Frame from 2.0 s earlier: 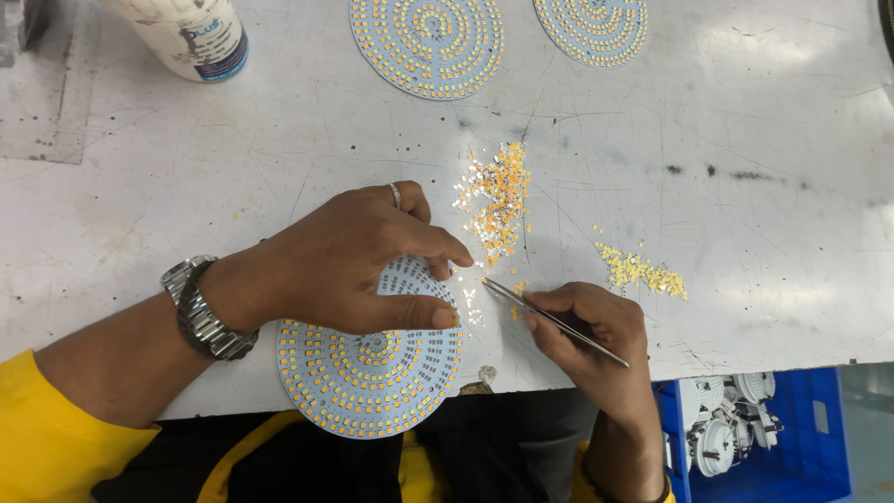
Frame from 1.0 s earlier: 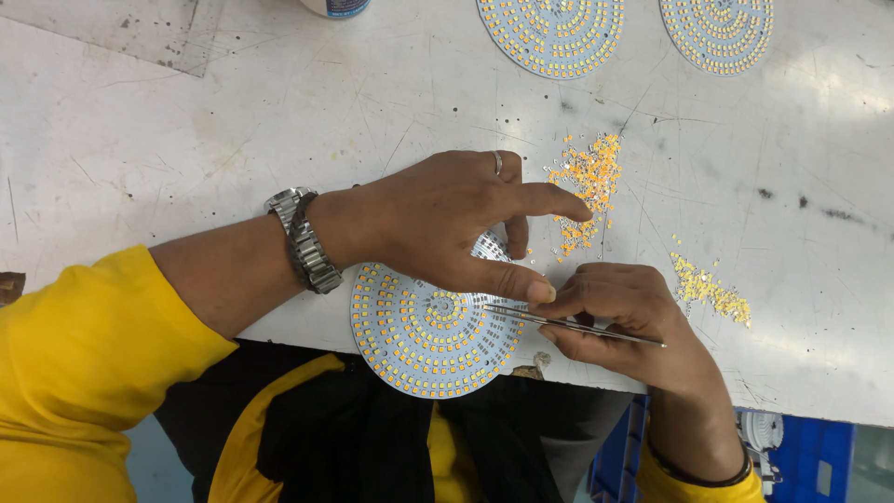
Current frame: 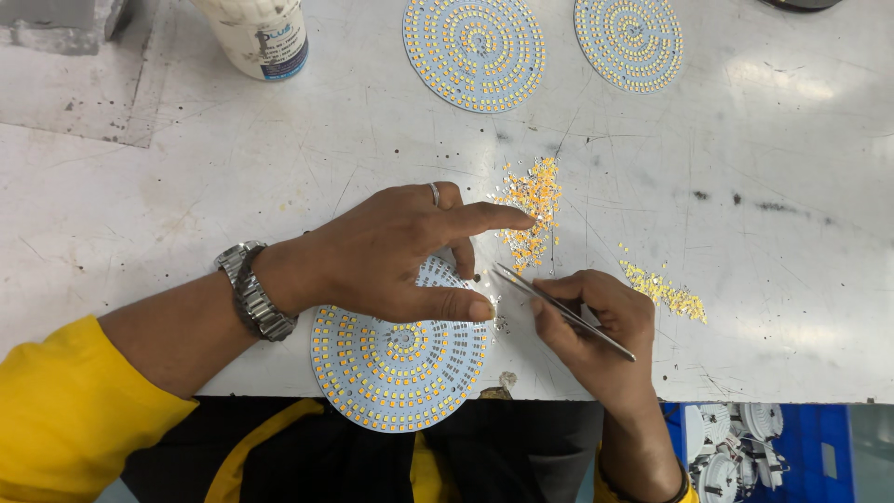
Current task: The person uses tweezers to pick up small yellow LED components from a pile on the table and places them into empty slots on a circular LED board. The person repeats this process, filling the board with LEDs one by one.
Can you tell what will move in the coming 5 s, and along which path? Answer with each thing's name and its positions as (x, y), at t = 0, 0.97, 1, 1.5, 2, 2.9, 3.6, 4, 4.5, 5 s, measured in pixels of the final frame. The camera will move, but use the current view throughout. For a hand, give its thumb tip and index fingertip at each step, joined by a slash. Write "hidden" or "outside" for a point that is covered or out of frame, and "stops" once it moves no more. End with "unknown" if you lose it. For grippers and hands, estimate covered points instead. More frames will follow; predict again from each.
metal tweezers: (564, 312) (555, 327) (553, 326) (585, 322) (552, 424) (597, 420) (596, 391) (536, 414) (535, 415) (606, 395)
orange LED chip: hidden hidden hidden hidden hidden (540, 326) (536, 328) (454, 372) (452, 372) hidden
left hand: (486, 323)/(525, 224) (504, 307)/(536, 214) (506, 306)/(537, 214) (511, 312)/(542, 216) (512, 309)/(543, 215) (477, 329)/(519, 230) (473, 336)/(514, 235) (491, 332)/(529, 232) (493, 328)/(531, 231) (473, 337)/(516, 238)
right hand: (533, 304)/(542, 287) (529, 340)/(527, 322) (527, 342)/(524, 323) (554, 331)/(557, 315) (520, 404)/(534, 400) (564, 384)/(571, 377) (567, 376)/(573, 362) (503, 407)/(514, 388) (503, 405)/(515, 389) (576, 378)/(586, 370)

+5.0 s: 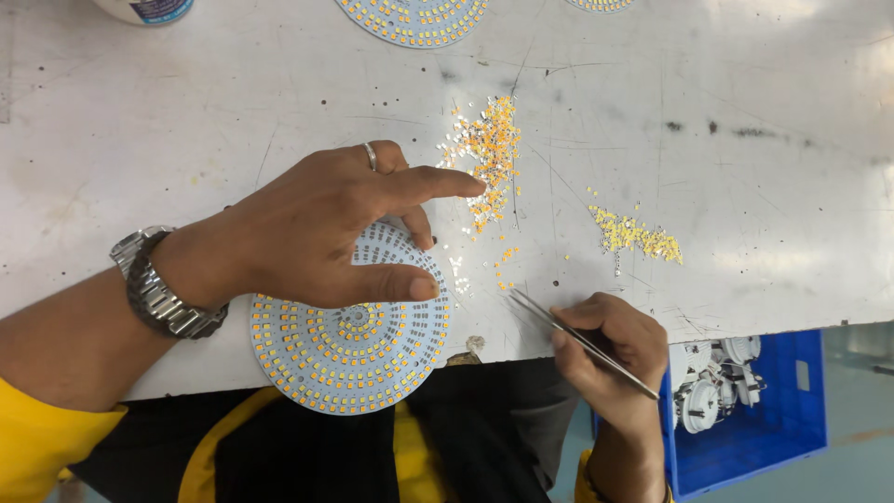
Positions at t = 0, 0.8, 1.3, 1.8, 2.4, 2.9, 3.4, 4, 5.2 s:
metal tweezers: (585, 344) (578, 334) (538, 365) (525, 357) (610, 333) (578, 344) (579, 354) (567, 357) (603, 329)
orange LED chip: (511, 285) (511, 285) (438, 336) (422, 332) hidden hidden hidden hidden hidden
orange LED chip: hidden hidden hidden hidden hidden (506, 292) (499, 309) (474, 320) hidden
left hand: (434, 301)/(476, 189) (432, 308)/(474, 194) (453, 294)/(488, 183) (460, 293)/(496, 186) (444, 298)/(482, 192) (432, 312)/(474, 197) (429, 315)/(471, 200) (436, 308)/(475, 197) (440, 309)/(479, 202)
right hand: (554, 330)/(564, 320) (549, 317)/(559, 305) (508, 365)/(511, 340) (491, 356)/(495, 336) (579, 317)/(584, 308) (547, 337)/(557, 320) (548, 345)/(558, 329) (531, 353)/(537, 336) (572, 322)/(578, 309)

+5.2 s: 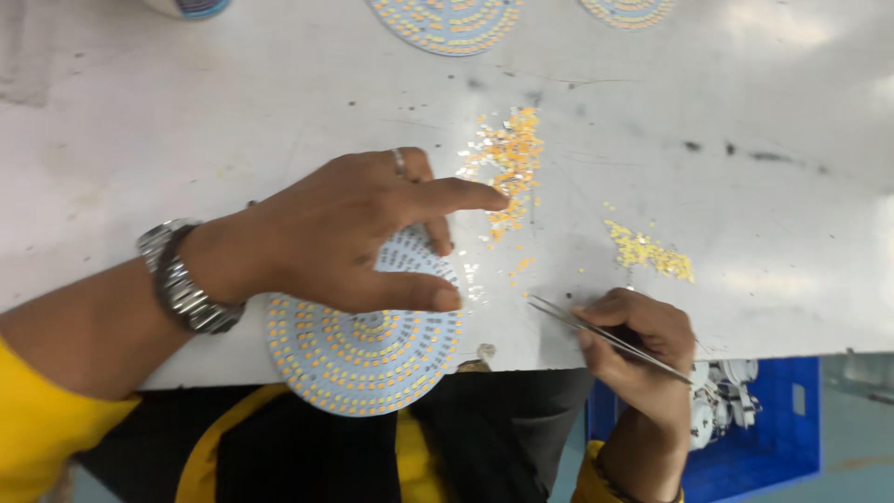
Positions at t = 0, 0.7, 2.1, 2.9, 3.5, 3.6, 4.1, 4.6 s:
metal tweezers: (610, 340) (600, 339) (591, 346) (596, 343) (571, 340) (571, 337) (553, 316) (559, 318)
orange LED chip: hidden hidden (525, 286) (518, 287) (462, 327) (464, 322) (442, 318) hidden
left hand: (455, 311)/(496, 207) (447, 318)/(489, 208) (454, 319)/(496, 210) (462, 317)/(506, 210) (482, 304)/(521, 197) stops
right hand: (580, 331)/(586, 318) (569, 332)/(576, 319) (564, 327)/(574, 318) (568, 326)/(575, 315) (538, 341)/(540, 328) (536, 336)/(542, 323) (533, 328)/(523, 307) (533, 330)/(531, 310)

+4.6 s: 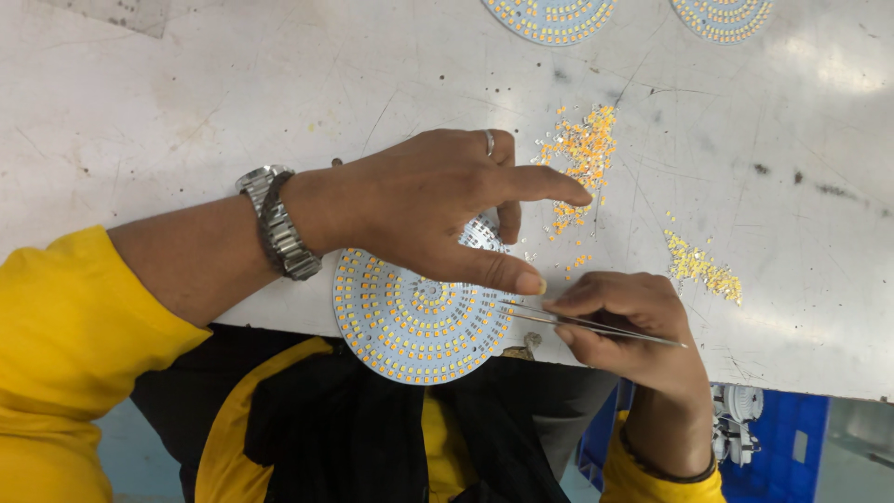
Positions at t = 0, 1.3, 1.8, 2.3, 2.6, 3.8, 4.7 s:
metal tweezers: (594, 324) (627, 359) (633, 365) (631, 360) (635, 361) (549, 391) (604, 372)
yellow LED chip: hidden hidden (578, 292) (578, 292) (577, 289) (479, 329) hidden
left hand: (531, 298)/(582, 201) (487, 283)/(543, 189) (487, 291)/(543, 192) (488, 293)/(546, 196) (503, 287)/(551, 198) (536, 272)/(572, 184) (500, 292)/(547, 197)
right hand: (566, 332)/(566, 311) (622, 338)/(633, 329) (609, 341)/(620, 333) (607, 339)/(618, 327) (612, 338)/(622, 324) (526, 373)/(539, 361) (579, 350)/(596, 341)

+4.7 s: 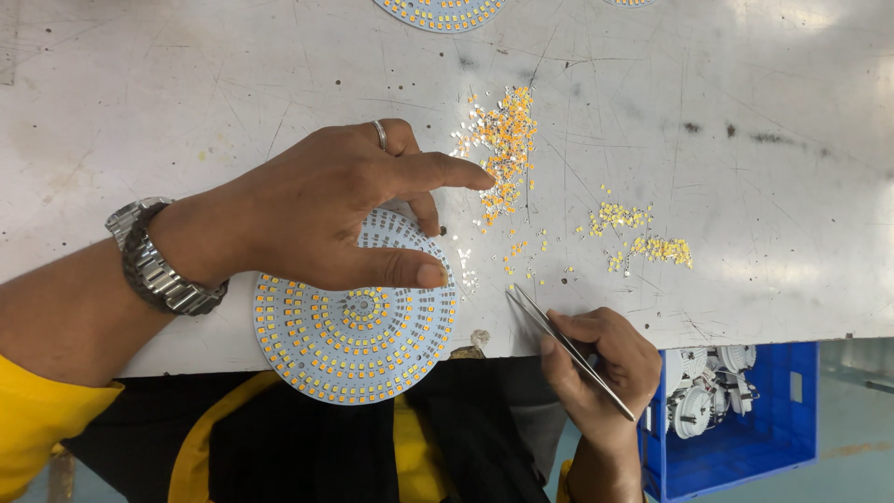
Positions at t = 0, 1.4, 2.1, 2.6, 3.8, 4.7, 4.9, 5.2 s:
metal tweezers: (571, 352) (579, 370) (601, 349) (526, 385) (560, 339) (564, 336) (617, 340) (644, 320)
yellow LED chip: hidden hidden (542, 282) (444, 340) hidden hidden hidden hidden
yellow LED chip: hidden hidden hidden hidden hidden (492, 278) (542, 305) (589, 287)
left hand: (439, 292)/(478, 187) (449, 284)/(487, 182) (432, 295)/(476, 188) (457, 287)/(497, 183) (436, 298)/(476, 191) (445, 292)/(484, 193) (448, 293)/(485, 193) (456, 290)/(492, 192)
right hand: (544, 334)/(560, 323) (548, 344)/(556, 335) (575, 327)/(586, 319) (497, 369)/(507, 357) (532, 326)/(546, 311) (541, 325)/(549, 309) (598, 329)/(587, 320) (647, 313)/(628, 322)

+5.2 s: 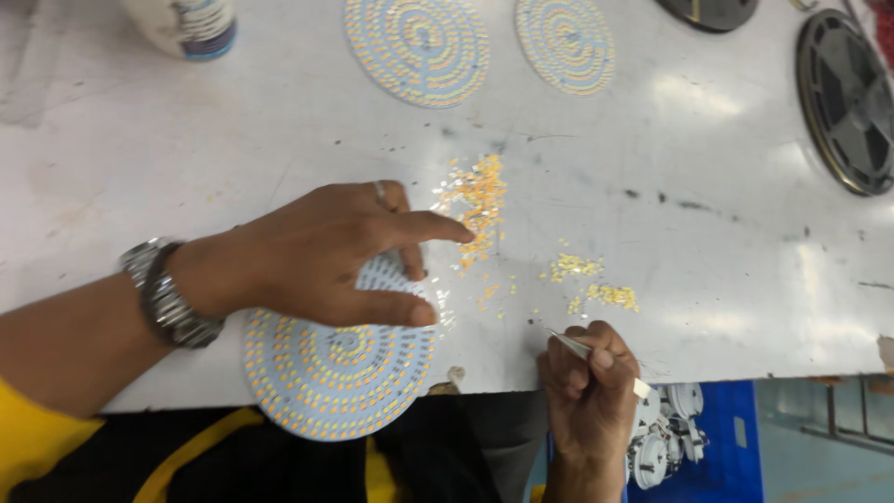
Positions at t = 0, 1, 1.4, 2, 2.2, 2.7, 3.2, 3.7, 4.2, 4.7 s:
metal tweezers: (598, 361) (509, 409) (563, 365) (563, 378) (564, 370) (563, 372) (497, 394) (488, 406) (551, 369) (562, 362)
yellow LED chip: (549, 330) (433, 372) hidden hidden hidden hidden hidden hidden hidden hidden
yellow LED chip: hidden hidden hidden hidden (496, 317) (484, 325) (409, 363) (411, 364) hidden hidden
left hand: (431, 328)/(465, 241) (451, 318)/(479, 232) (435, 330)/(468, 241) (433, 334)/(467, 246) (431, 336)/(465, 245) (441, 328)/(473, 235) (451, 323)/(479, 234) (449, 326)/(479, 236) (433, 333)/(466, 243) (421, 344)/(457, 249)
right hand: (600, 354)/(584, 362) (478, 397)/(489, 385) (541, 351)/(546, 338) (539, 361)/(545, 352) (541, 356)/(548, 345) (535, 358)/(539, 343) (464, 389)/(474, 373) (456, 395)/(467, 379) (531, 352)/(534, 343) (543, 342)/(547, 333)

